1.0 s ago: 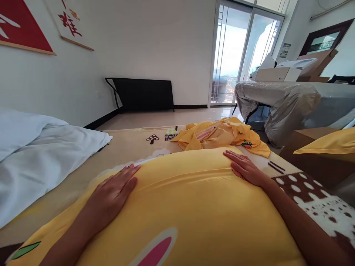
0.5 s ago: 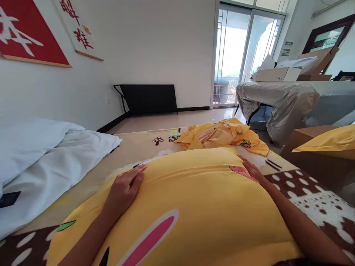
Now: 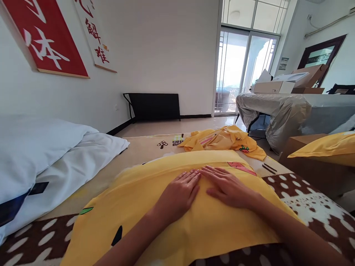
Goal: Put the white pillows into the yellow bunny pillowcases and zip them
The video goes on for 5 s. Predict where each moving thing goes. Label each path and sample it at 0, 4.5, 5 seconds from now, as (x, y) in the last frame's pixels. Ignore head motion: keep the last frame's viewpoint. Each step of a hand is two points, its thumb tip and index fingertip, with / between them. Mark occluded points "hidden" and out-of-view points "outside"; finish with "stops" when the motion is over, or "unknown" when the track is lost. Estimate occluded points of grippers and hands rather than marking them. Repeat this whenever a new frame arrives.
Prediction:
yellow bunny pillow with carrot print: (186, 207) (161, 192) (164, 185)
right hand: (212, 186)/(203, 168) (268, 140)/(271, 148) unknown

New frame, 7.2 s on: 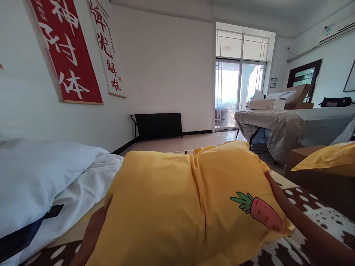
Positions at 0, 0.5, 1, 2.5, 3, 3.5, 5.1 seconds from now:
yellow bunny pillow with carrot print: (186, 207) (189, 210) (192, 213) stops

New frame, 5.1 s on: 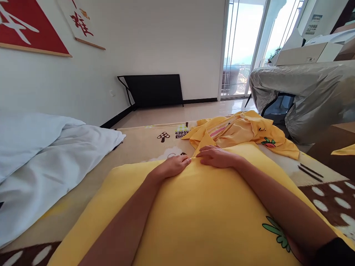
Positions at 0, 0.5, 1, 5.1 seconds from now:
left hand: (191, 159)/(191, 163) (188, 158)/(181, 165) unknown
right hand: (200, 160)/(195, 158) (209, 152)/(212, 156) (229, 151)/(224, 152) (202, 215)/(194, 202)

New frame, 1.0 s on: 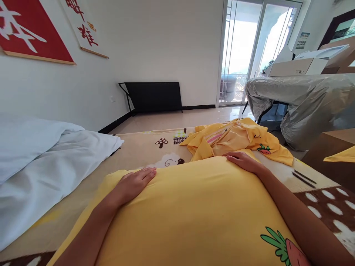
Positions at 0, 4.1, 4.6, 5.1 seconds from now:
right hand: (226, 157)/(221, 157) (197, 220)/(190, 207) (186, 179)/(184, 174) (206, 157)/(212, 161)

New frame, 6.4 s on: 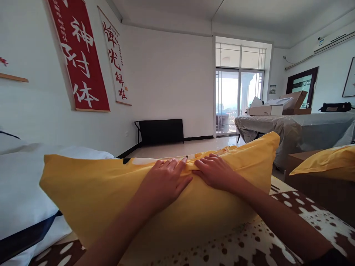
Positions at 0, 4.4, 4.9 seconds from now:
yellow bunny pillow with carrot print: (166, 203) (189, 222) (187, 215)
right hand: (193, 172)/(198, 171) (255, 188)/(255, 188) (248, 193)/(235, 196)

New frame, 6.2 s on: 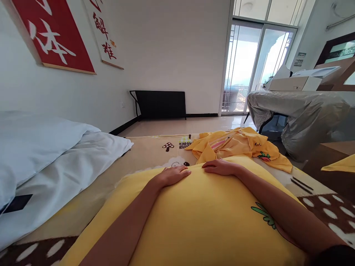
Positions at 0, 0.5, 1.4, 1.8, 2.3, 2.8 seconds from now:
left hand: (190, 172)/(188, 171) (194, 174)/(185, 177) (184, 163)/(181, 174) (172, 167)/(170, 172) unknown
right hand: (205, 171)/(202, 171) (210, 164)/(211, 167) (215, 160)/(223, 170) (228, 160)/(228, 166) (239, 157)/(241, 170) (243, 157)/(239, 165)

